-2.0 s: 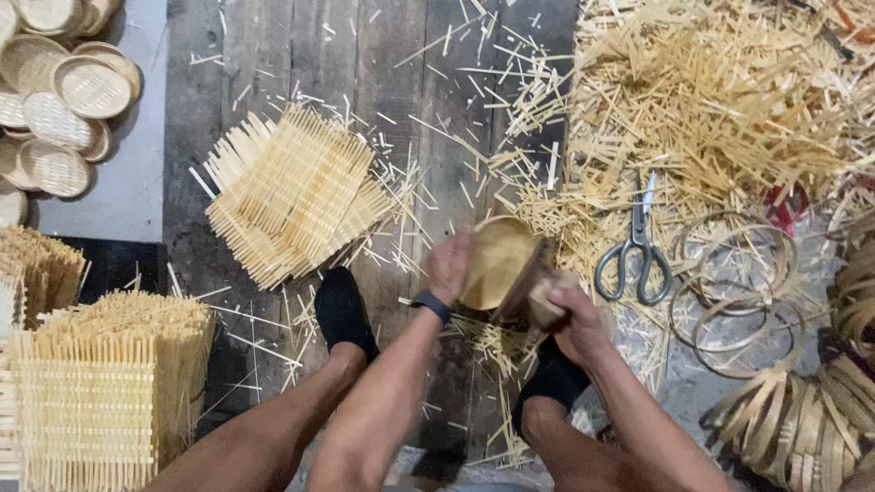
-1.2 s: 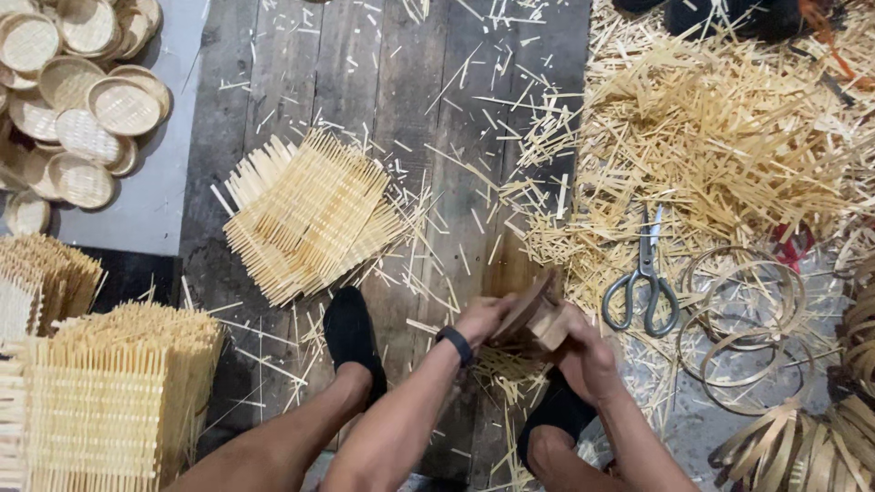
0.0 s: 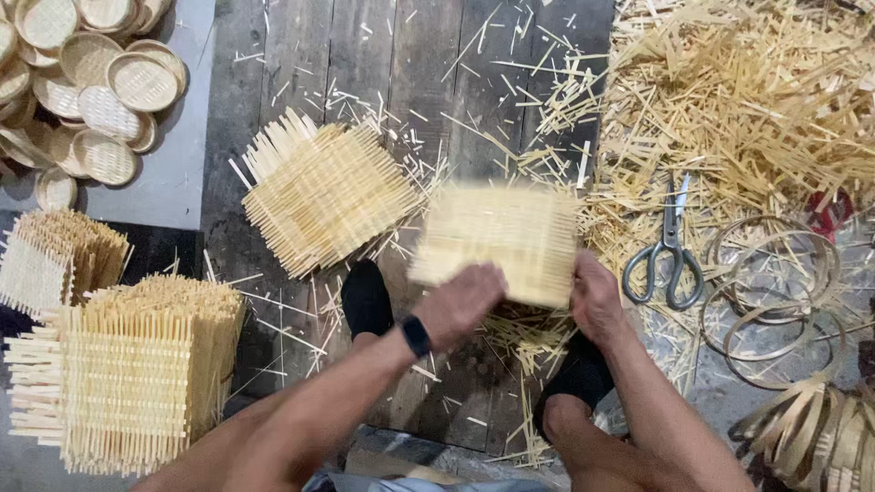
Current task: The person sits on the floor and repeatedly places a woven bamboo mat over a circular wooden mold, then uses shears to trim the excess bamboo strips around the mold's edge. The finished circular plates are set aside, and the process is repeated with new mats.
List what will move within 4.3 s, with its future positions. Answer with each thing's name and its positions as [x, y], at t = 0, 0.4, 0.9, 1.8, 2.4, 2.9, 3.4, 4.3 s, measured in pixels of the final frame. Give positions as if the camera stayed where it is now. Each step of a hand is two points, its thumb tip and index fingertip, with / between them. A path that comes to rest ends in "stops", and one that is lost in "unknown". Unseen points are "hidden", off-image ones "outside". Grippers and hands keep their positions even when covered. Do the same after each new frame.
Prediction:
woven bamboo mat: [498, 243] [507, 259] [516, 256] [514, 278] [514, 278] [514, 278] [514, 278] [518, 243]
thin bamboo ring: hidden hidden hidden [733, 304] [614, 435] [543, 311] [522, 258] [521, 244]
left hand: [478, 292]/[503, 280] [458, 255]/[434, 231] [468, 253]/[446, 230] [666, 325]/[679, 282] [539, 242]/[561, 325] [499, 231]/[491, 251] [458, 207]/[460, 218] [473, 231]/[465, 228]
right hand: [575, 258]/[553, 256] [554, 269]/[556, 258] [665, 270]/[682, 264] [746, 346]/[738, 301] [549, 322]/[567, 322] [632, 256]/[616, 293] [592, 265]/[598, 257] [571, 250]/[580, 243]

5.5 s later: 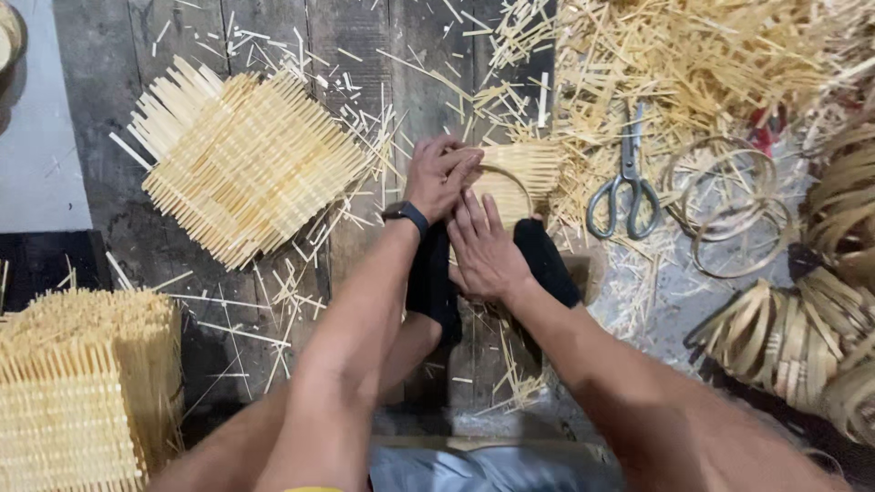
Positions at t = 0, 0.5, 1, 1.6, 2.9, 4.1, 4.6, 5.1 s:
round wooden mold: hidden hidden [483, 219] [483, 219] [497, 220] [502, 237] stops
woven bamboo mat: [506, 189] [475, 214] [496, 195] [540, 215] [490, 180] [511, 192] [492, 190] [492, 189]
metal shears: [628, 178] [628, 178] [628, 178] [605, 183] [548, 217] [550, 208] stops
left hand: [479, 158]/[479, 152] [471, 154]/[465, 160] [486, 202]/[470, 176] [515, 250]/[475, 192] [525, 249]/[509, 194] [503, 275]/[513, 196] [511, 255]/[486, 191] [506, 267]/[509, 196]
right hand: [446, 264]/[452, 209] [494, 156]/[497, 157] [636, 145]/[635, 142] [588, 232]/[614, 219] [570, 244]/[594, 230] [575, 226]/[599, 202] [581, 222]/[597, 207] [581, 216]/[593, 204]

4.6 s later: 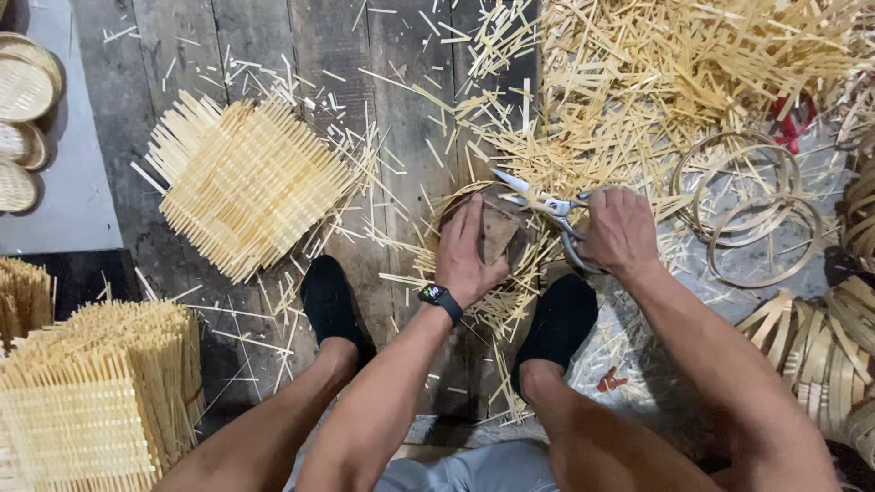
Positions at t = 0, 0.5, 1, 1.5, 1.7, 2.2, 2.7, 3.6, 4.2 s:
woven bamboo mat: [472, 194] [469, 194] [471, 192] [462, 183] [475, 184] [476, 191] [483, 190] [487, 195] [520, 204]
metal shears: [555, 208] [553, 205] [560, 212] [564, 213] [546, 208] [560, 212] [577, 206] [581, 203] [662, 236]
left hand: [503, 258]/[473, 194] [497, 271]/[493, 199] [502, 264]/[485, 203] [505, 265]/[482, 200] [497, 273]/[501, 208] [505, 260]/[478, 197] [492, 271]/[493, 204] [497, 295]/[520, 235] [479, 205]/[469, 188]
right hand: [584, 222]/[602, 206] [586, 216]/[599, 203] [581, 225]/[601, 214] [573, 231]/[601, 221] [569, 231]/[592, 207] [578, 229]/[602, 221] [588, 227]/[615, 212] [594, 220]/[613, 218] [653, 248]/[665, 248]

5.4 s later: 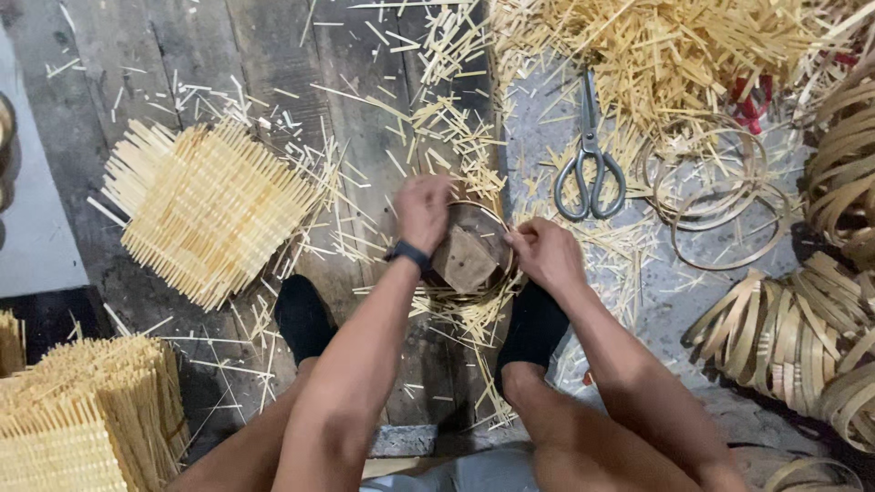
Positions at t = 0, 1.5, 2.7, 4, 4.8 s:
woven bamboo mat: [479, 206] [453, 224] hidden hidden hidden
thin bamboo ring: [465, 250] [454, 231] hidden hidden hidden
woven bamboo mat: [219, 215] [219, 215] [219, 215] [364, 222] [406, 229]
left hand: [451, 188]/[447, 190] [440, 241]/[442, 222] [445, 219]/[446, 229] [368, 274]/[387, 252] [366, 236]/[351, 219]
right hand: [509, 239]/[522, 235] [452, 276]/[481, 225] [504, 264]/[499, 232] [480, 234]/[458, 234] [485, 219]/[495, 204]

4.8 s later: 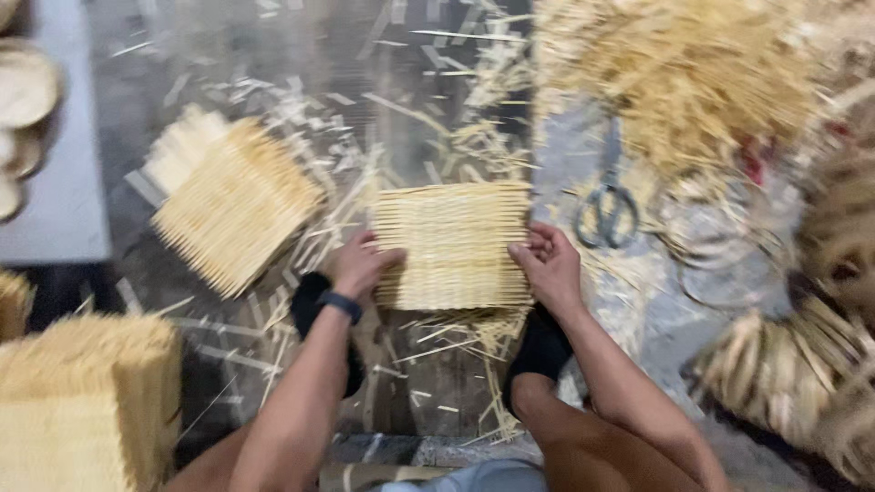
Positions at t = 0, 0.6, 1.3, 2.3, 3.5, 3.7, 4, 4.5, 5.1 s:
woven bamboo mat: [453, 246] [467, 243] [467, 243] [467, 243] [467, 243] [467, 243] [467, 234] [466, 224] [470, 231]
thin bamboo ring: [731, 271] [751, 263] [569, 363] [538, 447] [477, 308] [467, 264] [461, 240] [463, 233] [465, 245]
left hand: [402, 251]/[385, 234] [383, 222]/[332, 192] [488, 240]/[497, 274] [464, 243]/[507, 305] [410, 212]/[431, 242] [406, 228]/[406, 223] [415, 224]/[409, 209] [416, 227]/[410, 217] [421, 232]/[413, 222]
right hand: [522, 245]/[532, 231] [700, 271]/[707, 271] [669, 266]/[636, 289] [496, 323]/[502, 312] [550, 266]/[543, 248] [536, 243]/[546, 228] [513, 226]/[523, 214] [518, 224]/[524, 214] [519, 233]/[527, 222]

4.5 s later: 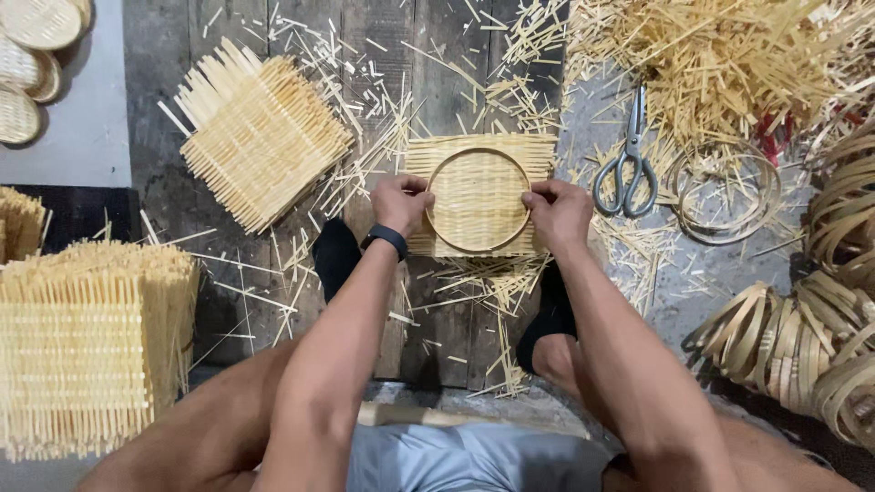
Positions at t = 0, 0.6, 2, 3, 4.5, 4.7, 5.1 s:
metal shears: [630, 157] [630, 157] [630, 157] [619, 174] [565, 211] [558, 206] [556, 207]
woven bamboo mat: [479, 195] [482, 202] [481, 207] [535, 198] [499, 172] [508, 172] [528, 188]
left hand: [429, 197]/[424, 188] [434, 203]/[426, 193] [480, 149]/[471, 156] [497, 248]/[494, 190] [524, 254]/[489, 179] [513, 244]/[503, 178] [497, 253]/[515, 188]
right hand: [529, 196]/[534, 188] [530, 203]/[537, 194] [491, 143]/[492, 143] [609, 226]/[634, 213] [582, 224]/[598, 215] [584, 225]/[602, 210] [578, 226]/[603, 207]

